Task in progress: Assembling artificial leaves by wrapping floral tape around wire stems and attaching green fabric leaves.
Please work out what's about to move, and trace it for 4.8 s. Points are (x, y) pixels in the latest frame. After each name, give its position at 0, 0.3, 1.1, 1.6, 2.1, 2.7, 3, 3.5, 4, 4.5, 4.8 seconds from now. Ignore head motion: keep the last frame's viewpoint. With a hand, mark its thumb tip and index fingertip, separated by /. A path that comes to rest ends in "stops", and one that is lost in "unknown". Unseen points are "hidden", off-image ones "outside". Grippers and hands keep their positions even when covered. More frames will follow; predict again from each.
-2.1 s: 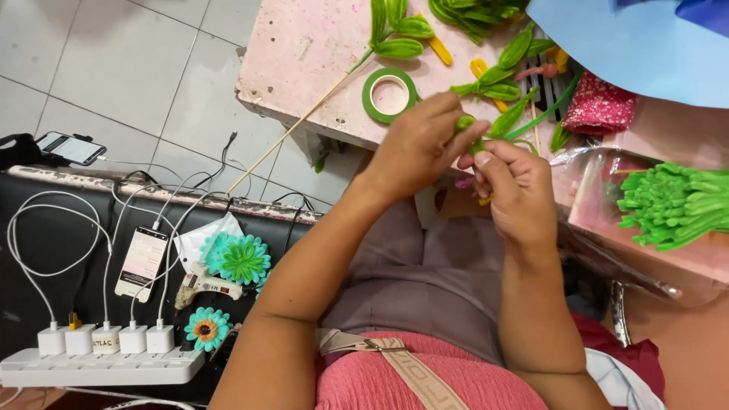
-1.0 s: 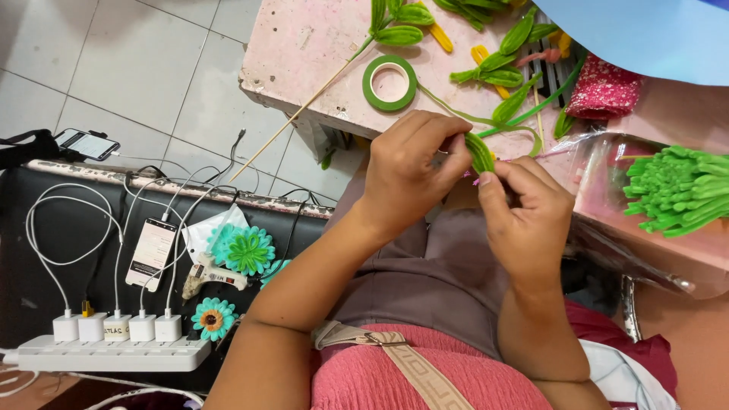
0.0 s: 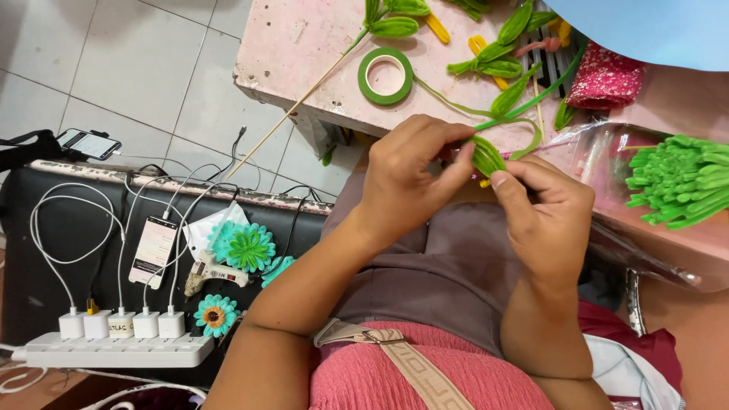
green pipe-cleaner leaf: (487, 157) (485, 163) (500, 192) (483, 181) (455, 178) (425, 144) (383, 92) (345, 82) (342, 85) (351, 81) (350, 50)
green pipe-cleaner leaf with long twisted stem: hidden hidden hidden hidden hidden hidden hidden hidden hidden outside (449, 51)
left hand: (466, 137)/(469, 136) (463, 134)/(468, 137) (471, 160)/(481, 169) (452, 159)/(470, 136) (443, 158)/(445, 134) (435, 158)/(440, 142) (394, 113)/(396, 99) (353, 103)/(359, 91) (358, 112)/(364, 93) (358, 112)/(365, 96) (372, 78)/(370, 64)
right hand: (497, 168)/(485, 174) (493, 173)/(481, 176) (515, 207)/(505, 208) (499, 188)/(512, 166) (479, 193)/(478, 183) (444, 163)/(435, 167) (407, 101)/(407, 116) outside outside outside (448, 45)/(448, 36)

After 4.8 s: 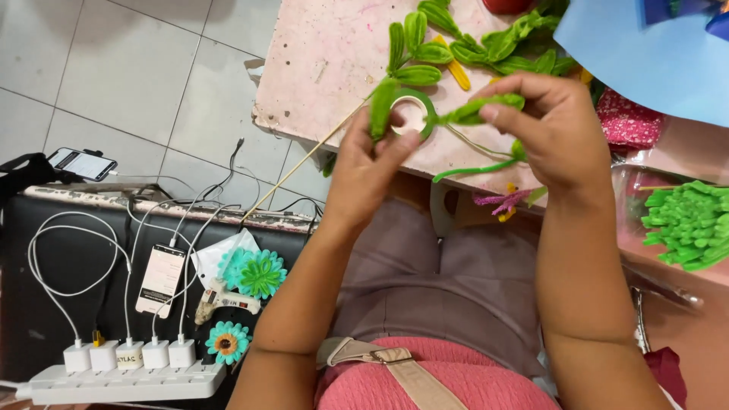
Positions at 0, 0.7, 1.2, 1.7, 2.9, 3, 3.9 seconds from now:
green pipe-cleaner leaf: (383, 108) (389, 131) (363, 127) (368, 126) (484, 184) (488, 183) (501, 221)
green pipe-cleaner leaf with long twisted stem: (481, 109) (513, 13) (461, 23) hidden (523, 210) (540, 225) (507, 283)
left hand: (405, 136)/(401, 120) (400, 157)/(401, 151) (373, 144)/(386, 139) (375, 144)/(384, 131) (485, 215)/(487, 204) (480, 211)/(482, 202) (490, 243)/(492, 232)
right hand: (481, 104)/(480, 94) (517, 40)/(523, 1) (472, 6)/(478, 12) outside (530, 192)/(534, 198) (536, 199)/(543, 208) (504, 215)/(501, 216)

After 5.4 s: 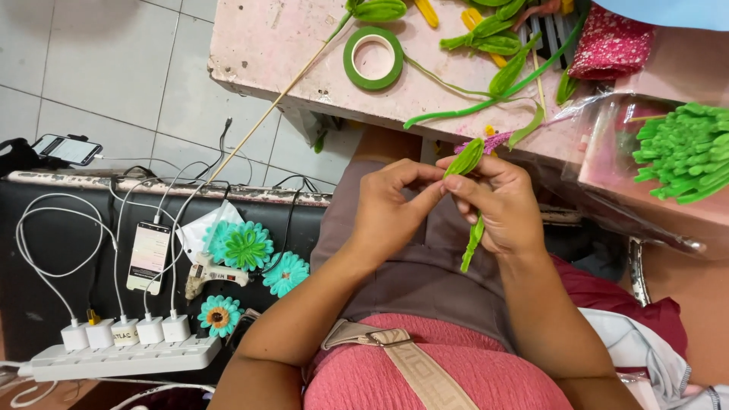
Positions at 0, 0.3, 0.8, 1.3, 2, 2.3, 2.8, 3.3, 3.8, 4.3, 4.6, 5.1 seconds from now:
green pipe-cleaner leaf: (464, 159) (459, 158) (458, 166) (462, 176) (443, 162) (444, 167) (432, 160) (436, 151) (447, 171) (440, 171) (433, 141) (425, 140)
green pipe-cleaner leaf with long twisted stem: (475, 236) (470, 230) (475, 217) (496, 181) (481, 164) (482, 171) (470, 164) (501, 151) (474, 176) (472, 167) (492, 137) (493, 146)
left hand: (448, 186)/(446, 175) (443, 183)/(444, 174) (441, 188)/(441, 181) (464, 211)/(455, 203) (449, 192)/(454, 193) (452, 197)/(454, 202) (445, 192)/(442, 203) (438, 180)/(441, 173) (436, 188)/(427, 191) (421, 179)/(414, 189) (435, 175)/(434, 169) (445, 167)/(450, 161)
right hand: (449, 178)/(446, 163) (452, 167)/(444, 160) (471, 144)/(447, 155) (612, 150)/(533, 131) (456, 170)/(461, 154) (471, 161)/(470, 152) (534, 161)/(497, 140) (491, 160)/(490, 153) (441, 170)/(453, 194) (442, 168)/(452, 191) (480, 145)/(468, 140) (470, 155)/(475, 141)

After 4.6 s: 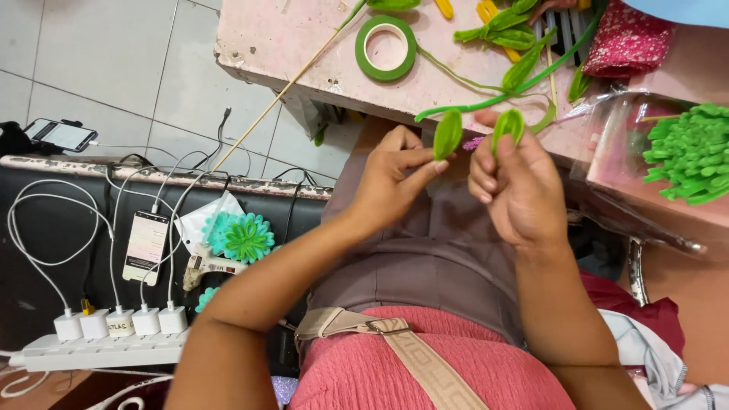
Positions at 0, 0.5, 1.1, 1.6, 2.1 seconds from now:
green pipe-cleaner leaf: (447, 134) (439, 133) (454, 135) (437, 147) (453, 143)
green pipe-cleaner leaf with long twisted stem: (508, 131) (505, 142) (497, 149) stops
left hand: (447, 169)/(447, 163) (458, 161)/(463, 155) (459, 171)/(457, 164) (455, 178)/(451, 180) (455, 174)/(458, 176)
right hand: (495, 139)/(483, 134) (482, 150)/(487, 136) (473, 158)/(481, 155) (470, 163)/(474, 158) (458, 171)/(470, 152)

